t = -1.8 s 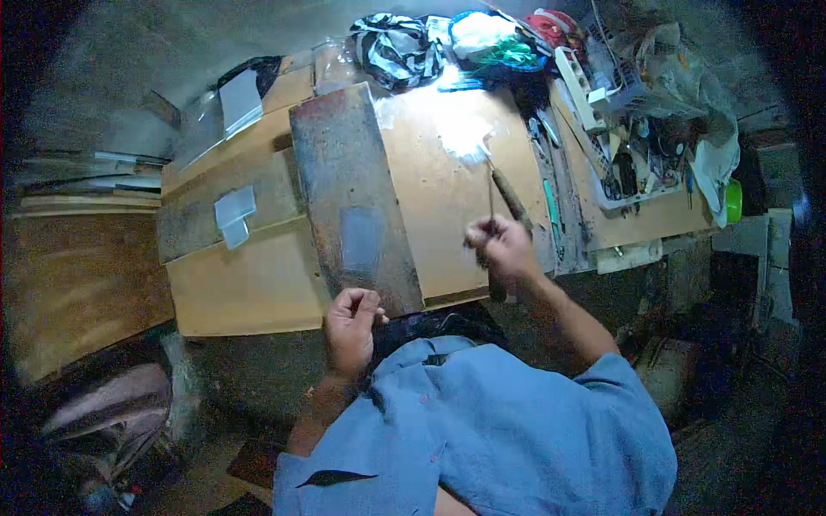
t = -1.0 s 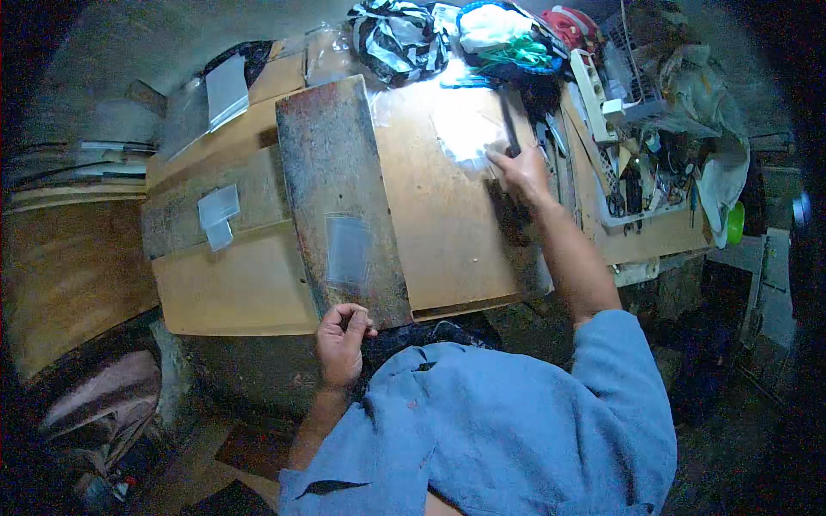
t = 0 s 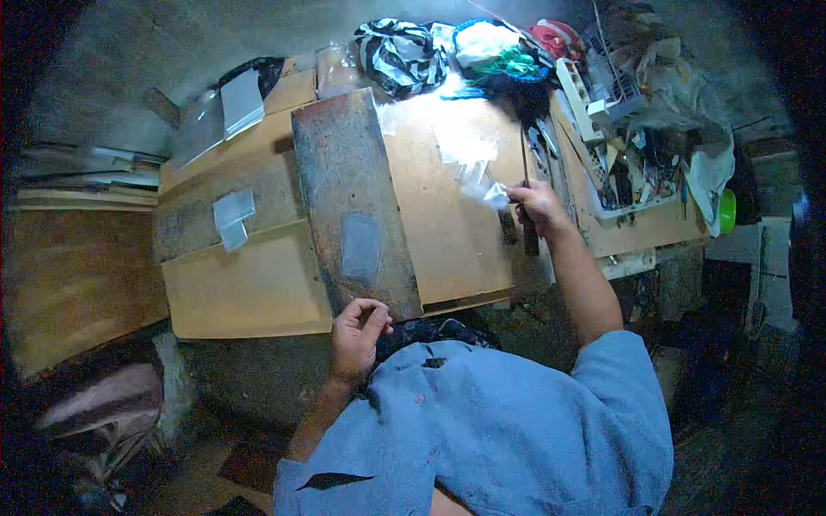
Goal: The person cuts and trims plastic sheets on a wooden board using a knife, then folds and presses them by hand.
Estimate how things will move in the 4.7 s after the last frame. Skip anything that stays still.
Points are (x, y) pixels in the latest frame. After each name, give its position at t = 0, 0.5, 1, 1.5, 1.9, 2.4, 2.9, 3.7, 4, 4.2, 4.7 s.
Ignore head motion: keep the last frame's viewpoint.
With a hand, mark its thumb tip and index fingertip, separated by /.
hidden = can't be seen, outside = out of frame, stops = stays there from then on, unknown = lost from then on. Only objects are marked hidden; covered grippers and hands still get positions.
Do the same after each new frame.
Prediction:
large kitchen knife: (527, 196) (507, 246) (469, 265) (466, 265) (467, 263) (463, 255) (497, 227) (494, 229) (429, 279) stops
clear plastic sheet: (485, 193) (448, 284) (416, 302) (410, 314) (407, 315) (391, 300) (359, 297) (362, 326) (378, 329) (373, 325) (371, 325)
clear plastic sheet: hidden hidden hidden hidden hidden hidden (440, 239) (470, 182) hidden hidden hidden
left hand: (381, 307)/(384, 308) (408, 287)/(419, 280) (386, 295)/(390, 297) (382, 309)/(377, 310) (377, 306)/(377, 309) (358, 301)/(367, 307) (324, 298)/(337, 300) (336, 333)/(335, 325) (352, 338)/(351, 333) (347, 326)/(351, 316) (340, 320)/(348, 325)
right hand: (507, 189)/(509, 193) (489, 275)/(484, 269) (452, 299)/(452, 295) (437, 306)/(441, 298) (437, 294)/(435, 295) (434, 285)/(434, 286) (470, 224)/(469, 227) (482, 187)/(479, 186) (415, 298)/(405, 305) (401, 332)/(404, 316) (396, 328)/(401, 311)

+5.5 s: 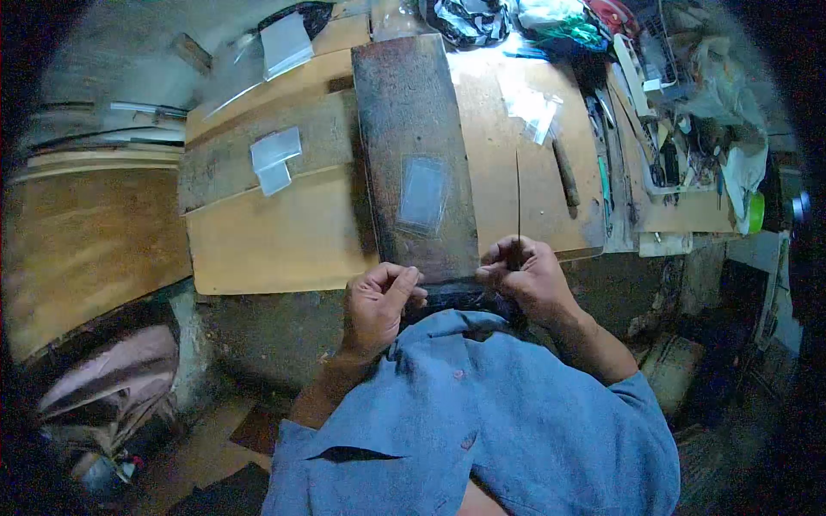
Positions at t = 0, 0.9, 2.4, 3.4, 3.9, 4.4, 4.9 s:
large kitchen knife: (519, 232) (515, 218) (492, 287) (479, 269) (487, 271) (501, 241) (509, 236)
clear plastic sheet: (448, 270) (454, 275) (411, 259) (446, 291) (429, 271) (433, 270) (442, 271)
left hand: (413, 270)/(416, 279) (437, 295)/(436, 298) (404, 265)/(411, 273) (446, 314)/(449, 307) (426, 273)/(431, 273) (409, 270)/(417, 271) (411, 274)/(417, 274)
right hand: (481, 275)/(491, 260) (479, 267)/(483, 248) (507, 308)/(505, 280) (496, 284)/(495, 256) (460, 296)/(459, 282) (465, 278)/(468, 271) (476, 262)/(477, 261)

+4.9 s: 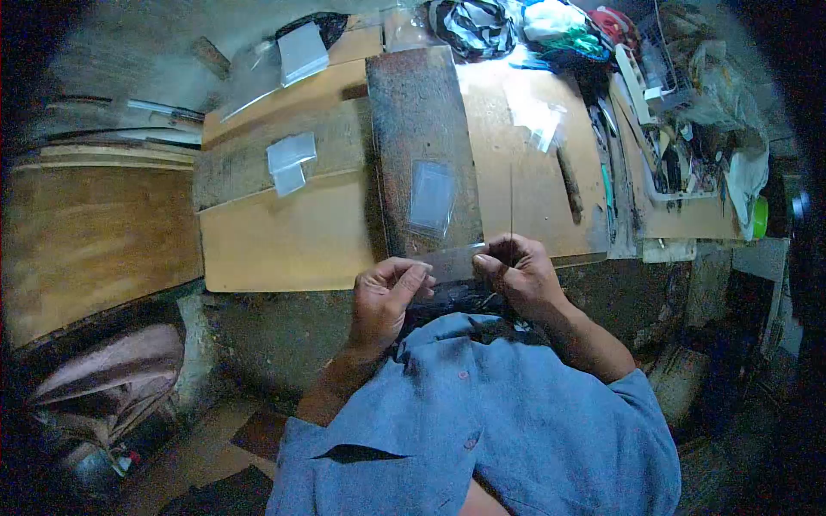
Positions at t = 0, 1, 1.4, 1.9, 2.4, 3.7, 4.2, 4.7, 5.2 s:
large kitchen knife: (512, 232) (501, 248) (487, 277) (478, 269) (476, 273) (522, 221) (571, 233) (577, 239) (559, 231)
clear plastic sheet: (449, 264) (418, 242) (415, 241) (449, 288) (455, 291) (483, 282) (497, 260) (499, 263) (483, 262)
left hand: (419, 267)/(425, 268) (401, 255)/(408, 263) (399, 252)/(405, 258) (450, 289)/(451, 288) (460, 310)/(461, 315) (465, 309)/(471, 292) (466, 256)/(468, 253) (464, 255)/(465, 255) (447, 259)/(446, 256)
right hand: (481, 257)/(482, 257) (512, 271)/(508, 248) (504, 294)/(506, 271) (492, 287)/(490, 262) (494, 289)/(488, 262) (499, 254)/(500, 249) (530, 252)/(530, 250) (537, 252)/(536, 252) (520, 252)/(519, 251)

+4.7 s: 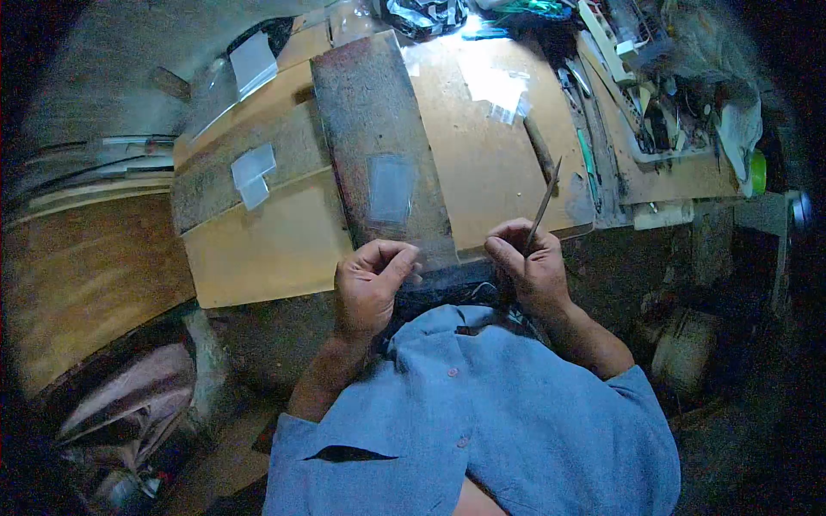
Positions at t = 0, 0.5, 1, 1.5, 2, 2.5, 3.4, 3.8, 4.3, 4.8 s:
large kitchen knife: (538, 221) (516, 214) (470, 215) (456, 211) (458, 212) (457, 203) (431, 194) (473, 146) (470, 133) (486, 146)
clear plastic sheet: (452, 255) (434, 256) (400, 260) (393, 254) (389, 251) (388, 243) (386, 186) hidden hidden hidden
left hand: (411, 252)/(413, 252) (393, 259)/(394, 256) (365, 269)/(366, 260) (357, 261)/(359, 253) (354, 254)/(356, 243) (355, 244)/(357, 235) (359, 208)/(351, 191) (379, 234)/(363, 198) (392, 234)/(366, 193) unknown
right hand: (492, 240)/(492, 239) (472, 242)/(473, 241) (436, 247)/(439, 246) (424, 240)/(429, 238) (425, 235)/(428, 234) (423, 230)/(426, 228) (415, 217)/(416, 211) (472, 162)/(481, 137) (485, 147)/(482, 128) (432, 191)/(448, 174)

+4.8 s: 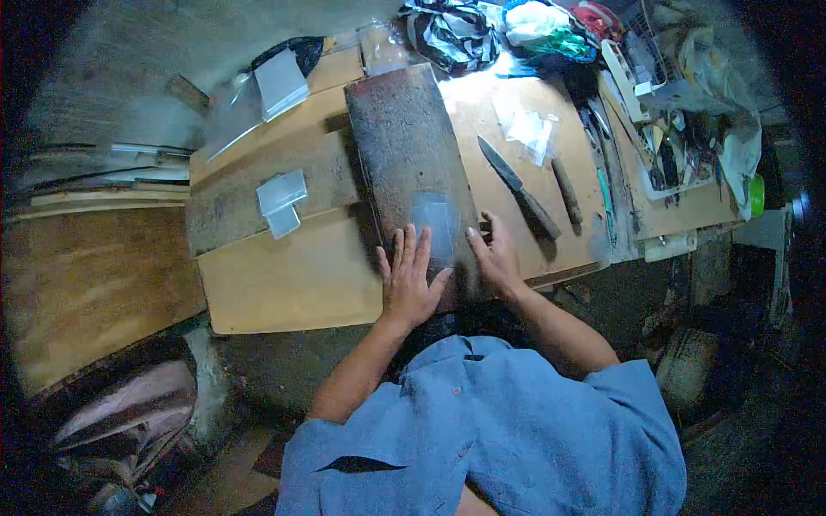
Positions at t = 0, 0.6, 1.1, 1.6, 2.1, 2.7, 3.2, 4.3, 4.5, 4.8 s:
stack of translucent plastic sheets: (432, 226) (466, 223) (469, 223) (478, 228) (446, 271) (434, 273) (432, 283) (447, 291) (445, 275) (440, 282)
right hand: (471, 231)/(484, 214) (474, 223)/(477, 217) (471, 223)/(477, 218) (481, 226)/(484, 221) (455, 269)/(453, 254) (444, 268)/(445, 265) (433, 290)/(436, 280) (456, 287)/(452, 279) (458, 271)/(455, 265) (454, 280)/(449, 268)

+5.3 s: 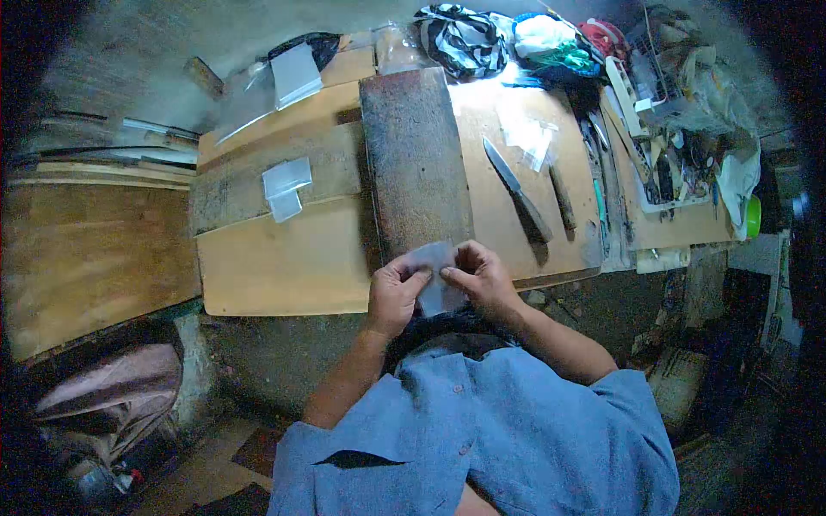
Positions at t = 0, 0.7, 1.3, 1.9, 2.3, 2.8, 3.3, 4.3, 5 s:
stack of translucent plastic sheets: (436, 276) (434, 282) (417, 293) (440, 278) (460, 276) (465, 276) (450, 280) (452, 279) (453, 290)
left hand: (431, 269)/(435, 260) (427, 273)/(431, 269) (409, 287)/(415, 278) (426, 275)/(426, 264) (455, 270)/(457, 259) (463, 270)/(462, 256) (426, 270)/(422, 268) (444, 274)/(448, 262) (446, 279)/(455, 267)
right hand: (444, 272)/(448, 261) (446, 276)/(446, 253) (430, 285)/(431, 274) (448, 271)/(443, 260) (471, 269)/(471, 262) (476, 269)/(476, 263) (461, 289)/(462, 277) (471, 267)/(464, 264) (470, 276)/(463, 276)

